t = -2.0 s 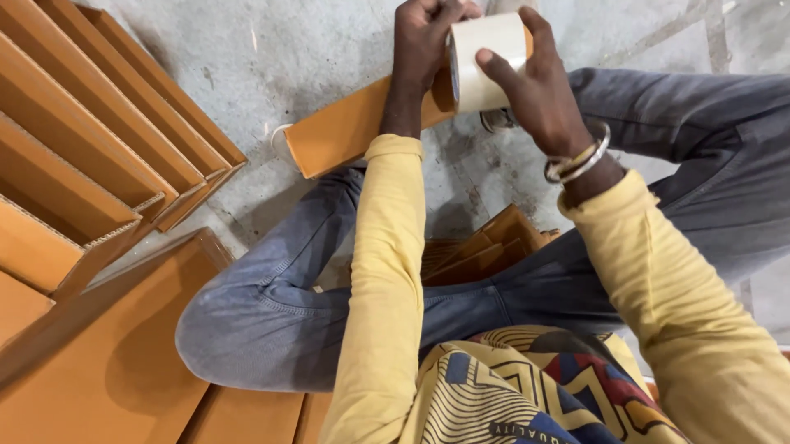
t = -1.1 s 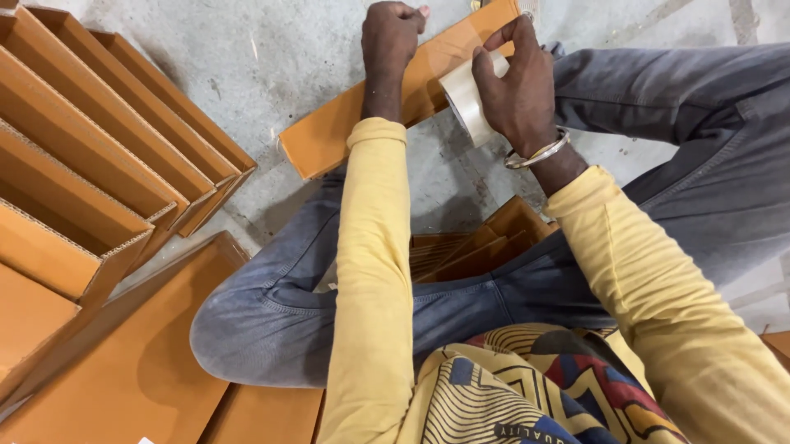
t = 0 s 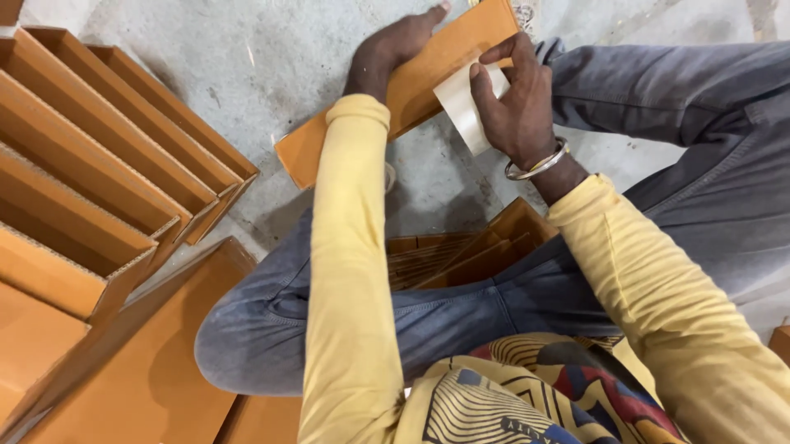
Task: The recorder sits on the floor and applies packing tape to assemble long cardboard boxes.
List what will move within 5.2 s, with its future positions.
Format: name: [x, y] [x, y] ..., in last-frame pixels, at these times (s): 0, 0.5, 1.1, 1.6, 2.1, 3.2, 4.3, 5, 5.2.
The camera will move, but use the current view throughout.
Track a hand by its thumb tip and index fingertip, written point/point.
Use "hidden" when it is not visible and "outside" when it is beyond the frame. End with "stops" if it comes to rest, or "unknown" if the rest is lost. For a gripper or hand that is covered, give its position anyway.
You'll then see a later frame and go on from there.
roll of packing tape: [473, 107] [472, 111] [479, 138] [502, 139] [505, 157] [485, 125] [383, 176] [355, 204] [354, 203]
long orange cardboard box: [401, 91] [406, 94] [412, 108] [417, 94] [417, 94] [417, 94] [414, 103] [414, 103] [419, 95]
left hand: [444, 9]/[443, 32] [443, 116]/[423, 45] [454, 127]/[453, 69] [514, 120]/[510, 112] [507, 108]/[506, 103] [455, 72]/[444, 40] [369, 145]/[368, 137] [328, 79]/[312, 68] [341, 92]/[317, 84]
right hand: [478, 64]/[495, 53] [469, 80]/[472, 74] [473, 119]/[473, 114] [493, 136]/[505, 128] [506, 123]/[508, 110] [515, 122]/[508, 102] [387, 168]/[402, 115] [348, 197]/[347, 160] [348, 192]/[350, 163]

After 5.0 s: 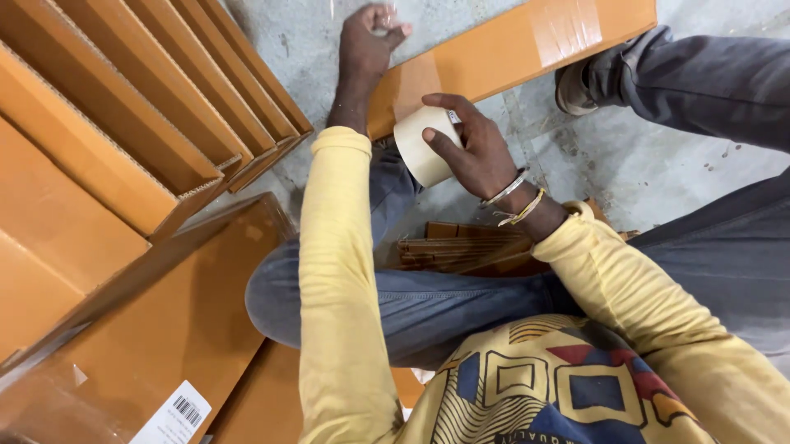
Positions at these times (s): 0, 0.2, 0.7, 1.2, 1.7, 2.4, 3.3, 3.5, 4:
roll of packing tape: [428, 144] [426, 144] [434, 146] [439, 145] [443, 156] hidden [452, 232] [479, 150] [519, 39]
long orange cardboard box: [504, 54] [505, 52] [514, 48] [520, 44] [497, 66] [497, 66] [497, 66] [497, 66] [490, 44]
left hand: [411, 24]/[397, 11] [416, 45]/[392, 34] [450, 28]/[446, 53] [400, 78]/[405, 53] [451, 122]/[441, 118] [466, 146]/[469, 124] [445, 122]/[441, 122] [449, 127]/[454, 116] [435, 113]/[437, 92]
right hand: [425, 134]/[429, 98] [424, 130]/[429, 103] [443, 127]/[443, 110] [436, 118]/[446, 113] [444, 129]/[457, 113] [446, 152]/[450, 128] [438, 208]/[442, 206] [456, 132]/[470, 134] [456, 69]/[474, 63]

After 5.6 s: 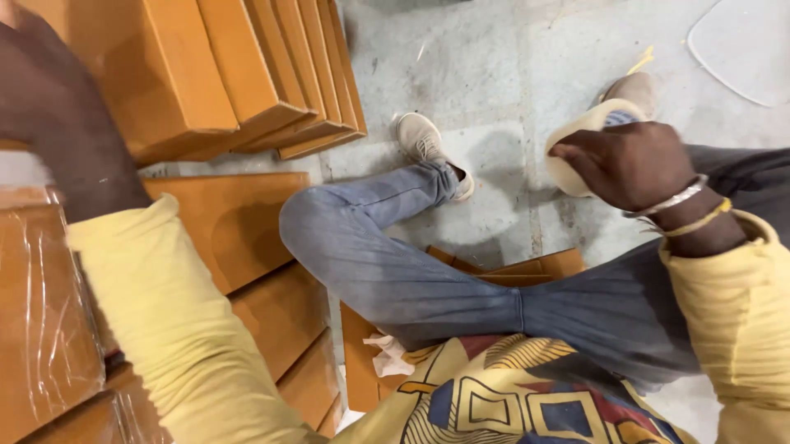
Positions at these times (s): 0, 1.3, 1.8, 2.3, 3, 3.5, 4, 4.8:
roll of packing tape: [595, 148] [658, 151] [670, 137] [570, 107] [544, 130] [650, 139] [678, 93] [634, 101]
long orange cardboard box: hidden outside [496, 55] [526, 66] [510, 72] [528, 108] [513, 138] [511, 143]
right hand: [565, 148]/[567, 139] [608, 167]/[609, 158] [611, 152]/[614, 148] [519, 128]/[528, 123] [501, 144]/[506, 137] [639, 121]/[628, 121] [660, 85]/[672, 70] [609, 102]/[625, 81]

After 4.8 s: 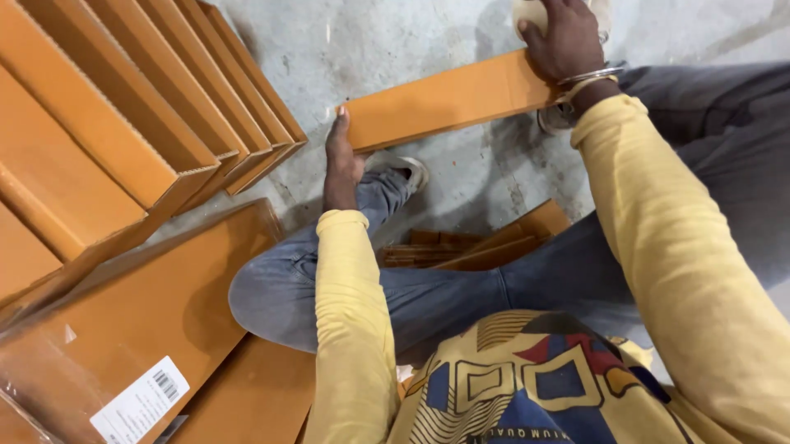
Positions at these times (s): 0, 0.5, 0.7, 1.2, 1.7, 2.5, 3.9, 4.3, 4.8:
roll of packing tape: [553, 17] [525, 10] [513, 8] [551, 4] [520, 52] [538, 50] [531, 83] [521, 114] [542, 125]
long orange cardboard box: [449, 101] [446, 96] [451, 95] [456, 75] [456, 75] [456, 75] [473, 60] [471, 62] [472, 48]
left hand: [340, 114]/[354, 108] [343, 114]/[351, 109] [378, 98]/[357, 73] [470, 14]/[474, 8] [524, 11]/[529, 6] outside [508, 88]/[520, 12] [507, 99]/[534, 39] [554, 111]/[559, 98]

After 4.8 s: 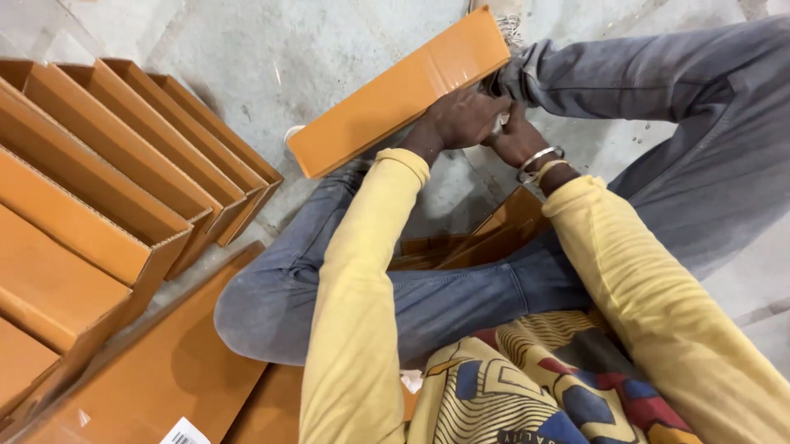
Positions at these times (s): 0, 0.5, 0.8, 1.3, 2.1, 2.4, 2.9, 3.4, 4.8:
roll of packing tape: [496, 130] [495, 171] [494, 200] [471, 178] [468, 115] [479, 83] [356, 152] [349, 208] [334, 178]
long orange cardboard box: [399, 94] [399, 94] [399, 94] [399, 94] [398, 94] [392, 87] [392, 75] stops
left hand: [501, 121]/[503, 106] [494, 117]/[499, 113] [494, 88]/[490, 93] [474, 96]/[503, 84] [364, 116]/[338, 82] [346, 166]/[299, 113] [338, 127]/[319, 99] [285, 81]/[292, 80] [324, 86]/[342, 106]
right hand: [481, 132]/[504, 101] [499, 127]/[507, 128] [471, 187]/[480, 184] [461, 155]/[465, 154] [487, 84]/[487, 78] [487, 64]/[502, 49] [348, 121]/[331, 116] [331, 201]/[331, 147] [318, 156]/[325, 149]

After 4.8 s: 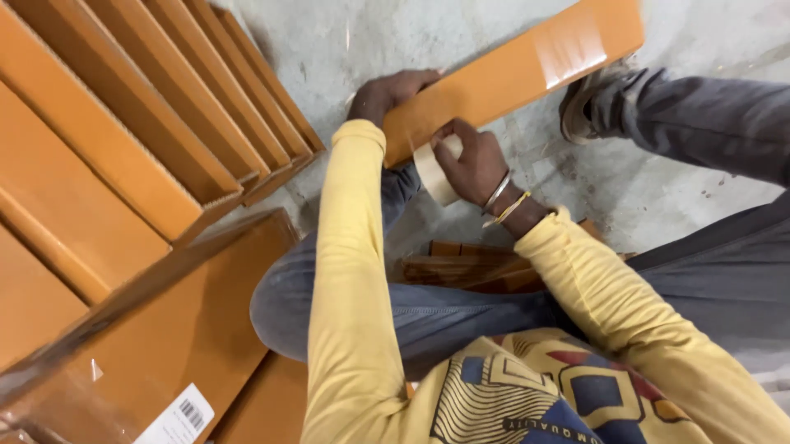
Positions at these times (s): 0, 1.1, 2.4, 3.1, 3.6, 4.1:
roll of packing tape: [442, 169] [456, 167] [457, 197] [452, 183] [453, 147] [498, 125]
long orange cardboard box: [511, 76] [521, 66] [491, 76] [491, 76] [508, 73] [512, 44]
left hand: [438, 67]/[442, 91] [434, 139]/[443, 72] [467, 152]/[469, 151] [465, 120]/[476, 108] [455, 98]/[435, 66] [448, 116]/[429, 37]
right hand: [434, 143]/[440, 137] [454, 153]/[450, 151] [462, 164]/[462, 159] [460, 170]/[457, 157] [481, 123]/[469, 122] [503, 102]/[500, 89]

